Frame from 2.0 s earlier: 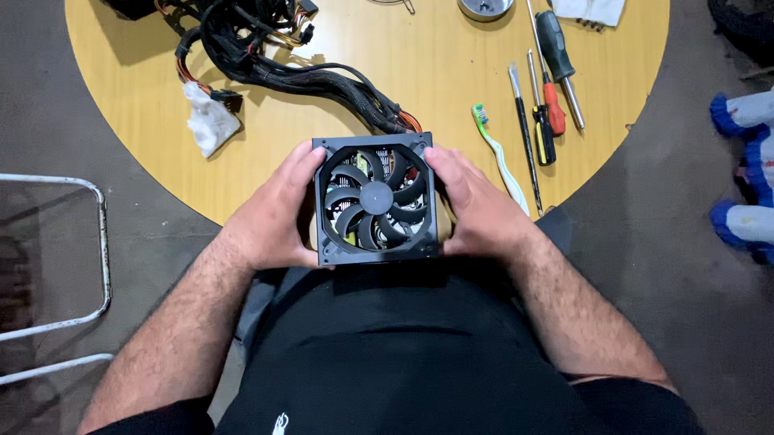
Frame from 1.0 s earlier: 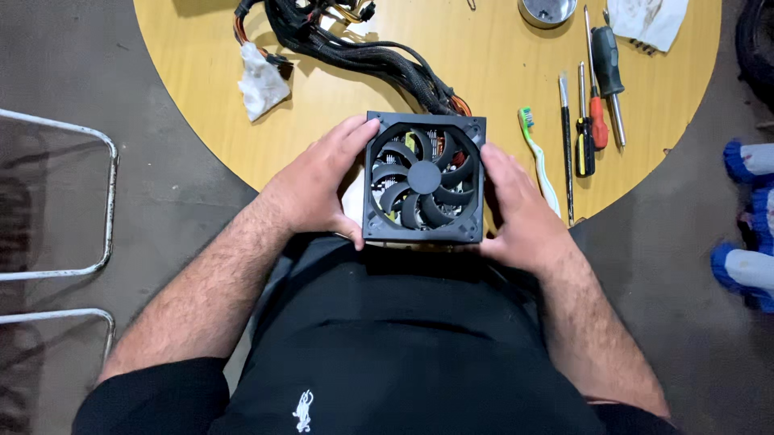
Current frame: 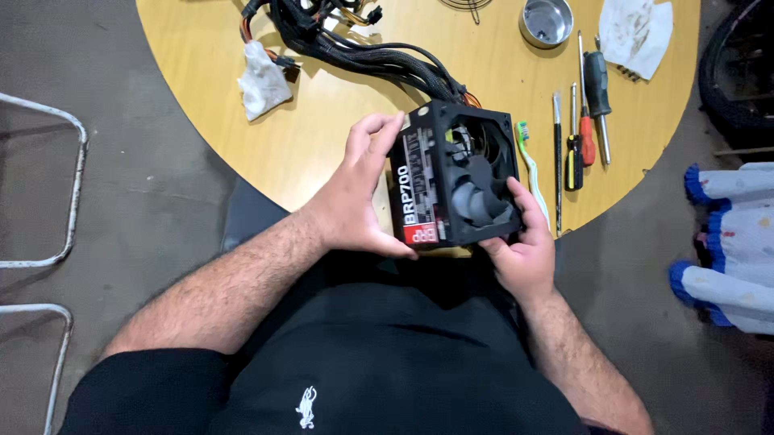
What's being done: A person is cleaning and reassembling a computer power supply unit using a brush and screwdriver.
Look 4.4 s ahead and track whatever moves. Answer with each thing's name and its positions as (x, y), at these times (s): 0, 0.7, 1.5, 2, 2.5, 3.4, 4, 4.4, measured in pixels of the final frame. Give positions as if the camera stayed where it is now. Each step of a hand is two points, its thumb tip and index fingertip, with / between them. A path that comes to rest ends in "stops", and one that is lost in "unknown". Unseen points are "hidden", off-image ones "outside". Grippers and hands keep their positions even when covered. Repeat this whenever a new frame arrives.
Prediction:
black power supply unit with cables: (453, 176) (519, 163) (501, 173) (498, 174) (496, 177) (494, 179) stops
left hand: (417, 261)/(398, 113) (498, 260)/(474, 121) (482, 258)/(476, 122) (473, 255)/(478, 147) (466, 261)/(479, 141) (461, 257)/(475, 153) (457, 262)/(475, 158) (455, 264)/(471, 150)
right hand: (488, 242)/(523, 179) (550, 218)/(530, 170) (488, 264)/(481, 157) (496, 261)/(486, 131) (493, 264)/(489, 134) (499, 268)/(475, 145) (520, 273)/(488, 155) (538, 218)/(533, 114)

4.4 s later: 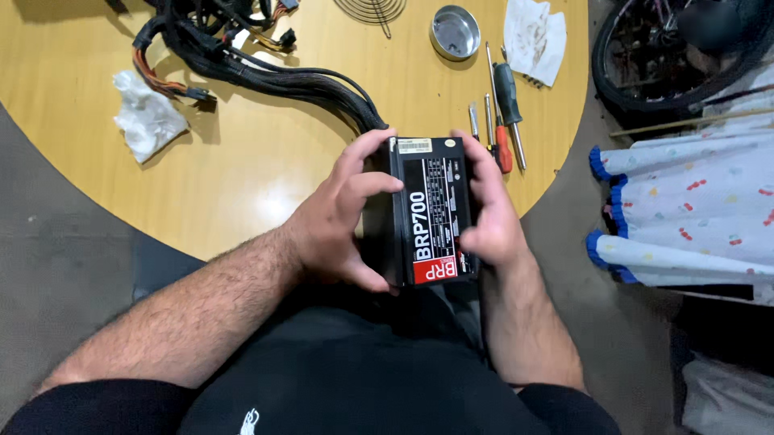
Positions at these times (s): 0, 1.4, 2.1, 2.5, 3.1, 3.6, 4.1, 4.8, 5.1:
black power supply unit with cables: (428, 211) (422, 211) (424, 210) (425, 210) (417, 211) (415, 209) (385, 207) (361, 211) (359, 210)
left hand: (395, 294)/(397, 182) (392, 289)/(390, 175) (392, 292)/(402, 187) (394, 288)/(405, 202) (408, 296)/(386, 198) (418, 284)/(395, 182) (400, 282)/(332, 147) (321, 211)/(303, 150) (326, 209)/(313, 143)
right hand: (468, 247)/(455, 134) (482, 283)/(436, 144) (451, 291)/(452, 175) (477, 292)/(444, 169) (423, 258)/(430, 164) (412, 252)/(426, 161) (371, 265)/(387, 143) (417, 313)/(441, 169) (392, 291)/(418, 175)

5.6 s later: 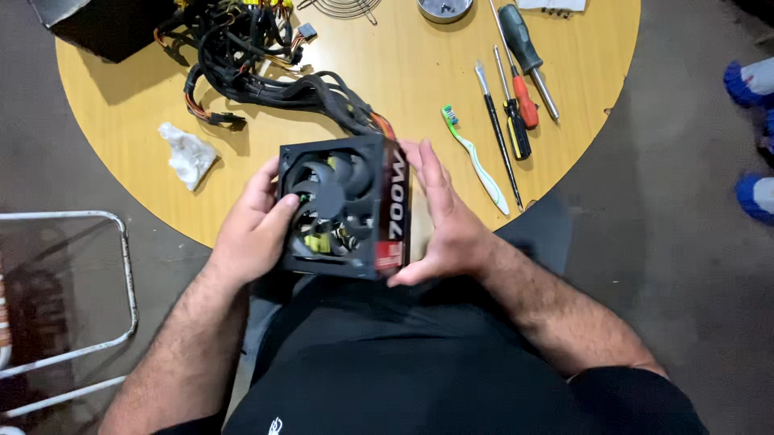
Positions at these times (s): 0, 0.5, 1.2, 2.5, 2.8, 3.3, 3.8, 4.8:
left hand: (288, 197)/(286, 153) (280, 207)/(279, 169) (348, 211)/(318, 122) (407, 215)/(400, 135) (417, 204)/(404, 132) (406, 207)/(398, 140) (295, 264)/(264, 148) (330, 277)/(289, 152)
right hand: (392, 292)/(426, 140) (425, 302)/(394, 134) (396, 294)/(394, 146) (444, 216)/(413, 147) (410, 199)/(395, 143) (389, 229)/(395, 153) (391, 270)/(385, 189) (395, 270)/(393, 192)

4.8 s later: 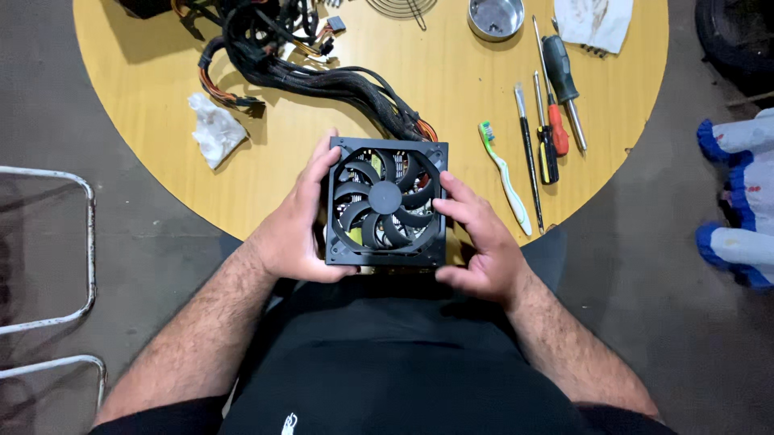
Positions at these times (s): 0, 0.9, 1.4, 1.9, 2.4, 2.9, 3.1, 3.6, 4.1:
left hand: (360, 279)/(338, 147) (360, 272)/(341, 152) (354, 268)/(338, 157) (354, 261)/(336, 156) (350, 284)/(347, 143) (403, 51)/(403, 23) (376, 55)/(369, 41) (376, 69)/(371, 65) (382, 131)/(388, 110)
right hand: (427, 280)/(433, 202) (428, 261)/(435, 203) (427, 269)/(436, 204) (427, 254)/(438, 196) (449, 248)/(447, 197) (531, 112)/(521, 134) (527, 25)/(529, 26) (502, 29)/(508, 39) (520, 11)/(518, 25)

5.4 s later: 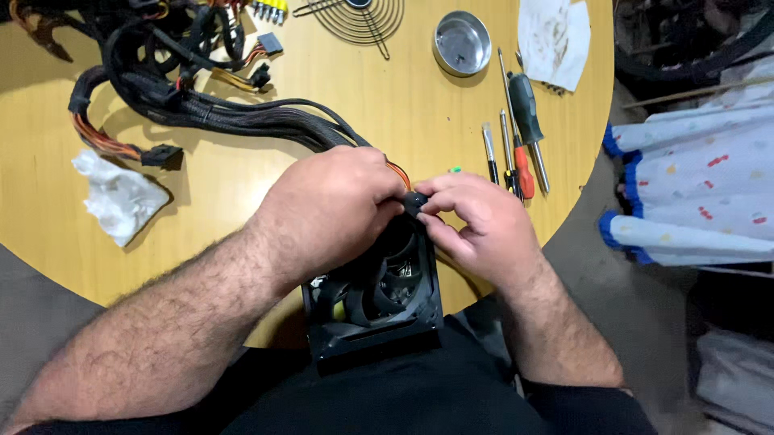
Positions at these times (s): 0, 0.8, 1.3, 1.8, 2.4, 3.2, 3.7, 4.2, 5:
black power supply unit with cables: (370, 278) (371, 281) (367, 285) (359, 285) (357, 288) (363, 286) stops
small screw: (417, 208) (426, 224) (426, 231) (425, 232) (425, 233) (423, 231) (426, 232) (422, 213) (419, 208)
left hand: (399, 208)/(395, 205) (407, 281)/(397, 249) (406, 295)/(394, 266) (406, 314)/(399, 280) (399, 321)/(392, 279) (403, 222)/(405, 214) (407, 223)/(414, 209) (403, 220)/(403, 214) (394, 230)/(386, 217)
right hand: (420, 216)/(428, 213) (427, 232)/(431, 230) (428, 235)/(434, 233) (425, 234)/(434, 232) (425, 234)/(432, 232) (424, 234)/(429, 229) (427, 236)/(432, 230) (426, 215)/(437, 222) (427, 213)/(437, 209)

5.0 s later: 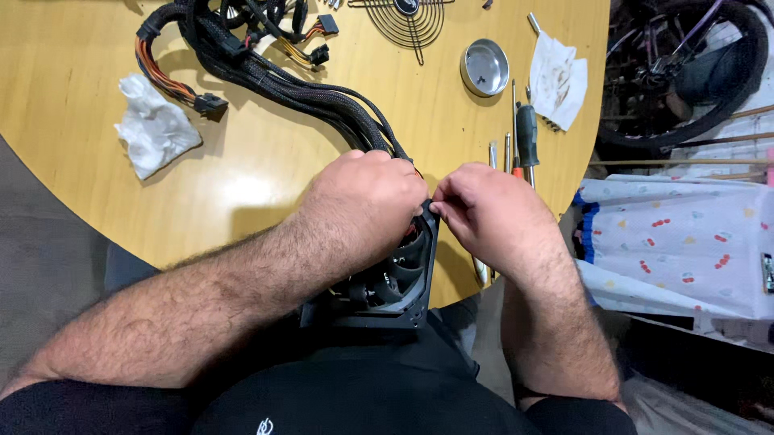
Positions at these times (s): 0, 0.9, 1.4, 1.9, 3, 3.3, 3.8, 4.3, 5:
left hand: (406, 217)/(401, 203) (419, 200)/(405, 202) (417, 199)/(404, 203) (416, 198)/(404, 203) (417, 201)/(404, 203) (418, 201)/(405, 202) (418, 203)/(405, 202) (419, 204)/(405, 201) (416, 210)/(404, 200)
right hand: (438, 207)/(447, 205) (439, 207)/(442, 207) (437, 210)/(441, 208) (437, 207)/(440, 206) (455, 199)/(454, 205) (437, 208)/(437, 210) (433, 205)/(441, 210) (446, 199)/(448, 211) (496, 221)/(506, 202)

